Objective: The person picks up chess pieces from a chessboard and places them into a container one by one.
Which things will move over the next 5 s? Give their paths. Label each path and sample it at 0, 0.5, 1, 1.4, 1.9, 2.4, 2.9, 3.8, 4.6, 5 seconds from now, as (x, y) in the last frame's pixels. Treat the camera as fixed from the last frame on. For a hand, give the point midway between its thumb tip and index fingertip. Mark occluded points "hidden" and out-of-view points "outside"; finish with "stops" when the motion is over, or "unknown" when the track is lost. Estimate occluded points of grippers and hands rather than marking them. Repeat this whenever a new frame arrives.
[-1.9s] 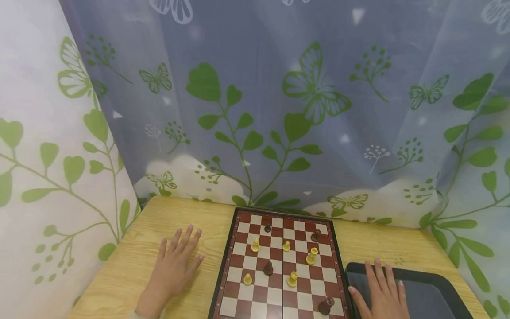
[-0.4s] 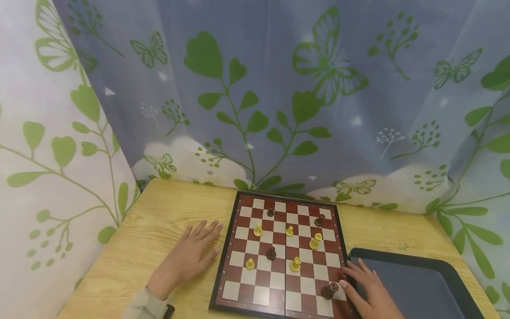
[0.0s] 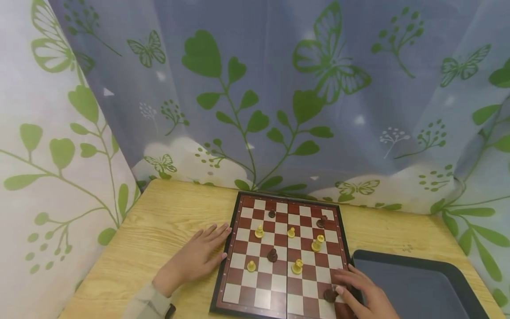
dark brown chess king: (331, 294) (330, 294) (331, 294) (330, 294) (328, 289) (331, 285) (339, 280) (355, 278) (376, 283) (382, 281)
right hand: (326, 274) (327, 282) (328, 283) (326, 284) (326, 279) (330, 274) (338, 269) (353, 267) (371, 270) (378, 270)

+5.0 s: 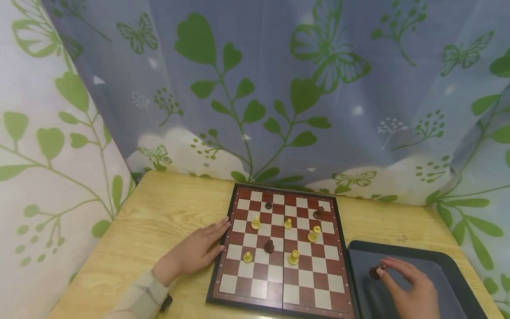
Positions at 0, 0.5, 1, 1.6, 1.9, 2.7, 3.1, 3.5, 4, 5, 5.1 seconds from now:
dark brown chess king: (377, 271) (391, 269) (398, 275) (398, 273) (398, 273) (400, 272) (403, 273) stops
right hand: (374, 261) (385, 258) (392, 261) (393, 261) (394, 260) (398, 259) (401, 261) (403, 262) (404, 258) (369, 252) (363, 252)

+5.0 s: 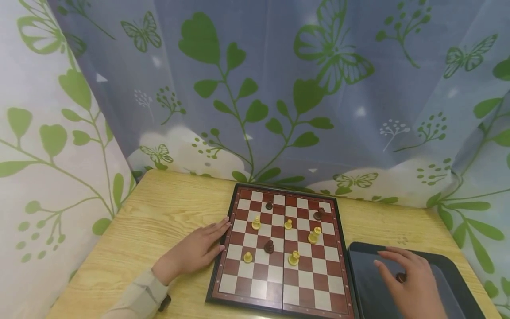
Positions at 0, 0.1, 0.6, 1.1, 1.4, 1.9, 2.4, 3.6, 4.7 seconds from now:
yellow chess king: (294, 258) (294, 258) (294, 258) (294, 258) (294, 258) (294, 258) (294, 258) (326, 262) (370, 280)
right hand: (369, 253) (363, 254) (330, 256) (312, 251) (302, 249) (292, 252) (291, 253) (324, 257) (367, 271)

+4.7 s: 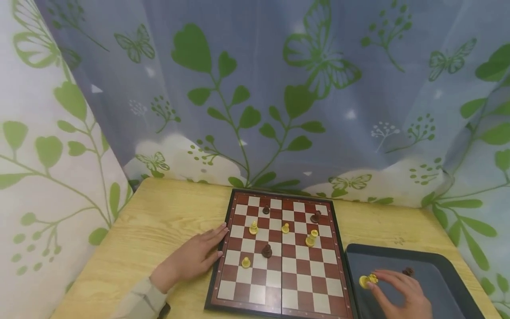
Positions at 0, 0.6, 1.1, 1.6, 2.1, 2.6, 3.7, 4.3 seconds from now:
yellow chess king: (368, 281) (381, 282) (387, 284) (397, 290) (408, 295) (418, 296) (427, 296) (423, 304)
right hand: (365, 271) (377, 273) (382, 274) (393, 278) (406, 283) (414, 287) (426, 286) (425, 285)

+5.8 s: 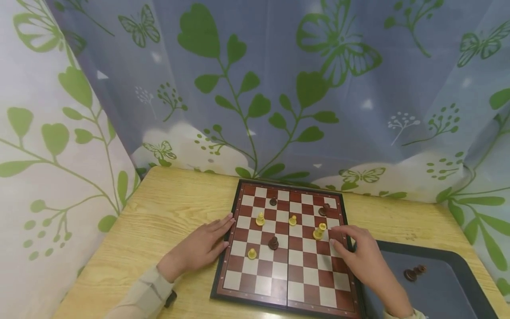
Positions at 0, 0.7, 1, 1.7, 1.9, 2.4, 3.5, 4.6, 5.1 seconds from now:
yellow chess queen: (320, 231) (320, 231) (319, 231) (324, 228) (331, 227) (334, 233) (371, 257) (380, 274) (382, 275)
right hand: (327, 231) (316, 225) (315, 225) (322, 222) (328, 220) (332, 225) (368, 247) (375, 262) (379, 265)

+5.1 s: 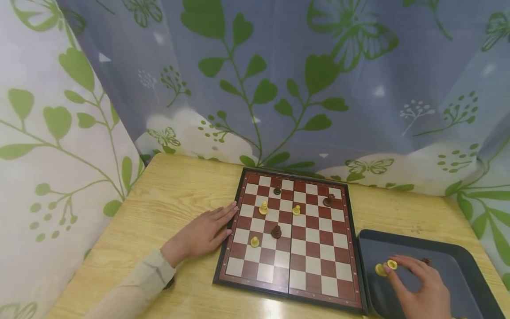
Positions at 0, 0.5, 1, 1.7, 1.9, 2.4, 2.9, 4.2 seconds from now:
yellow chess queen: (386, 268) (388, 270) (394, 272) (404, 279) (407, 281) (415, 285) (423, 289) (423, 311)
right hand: (382, 258) (385, 261) (389, 263) (400, 269) (405, 271) (415, 276) (423, 280) (427, 278)

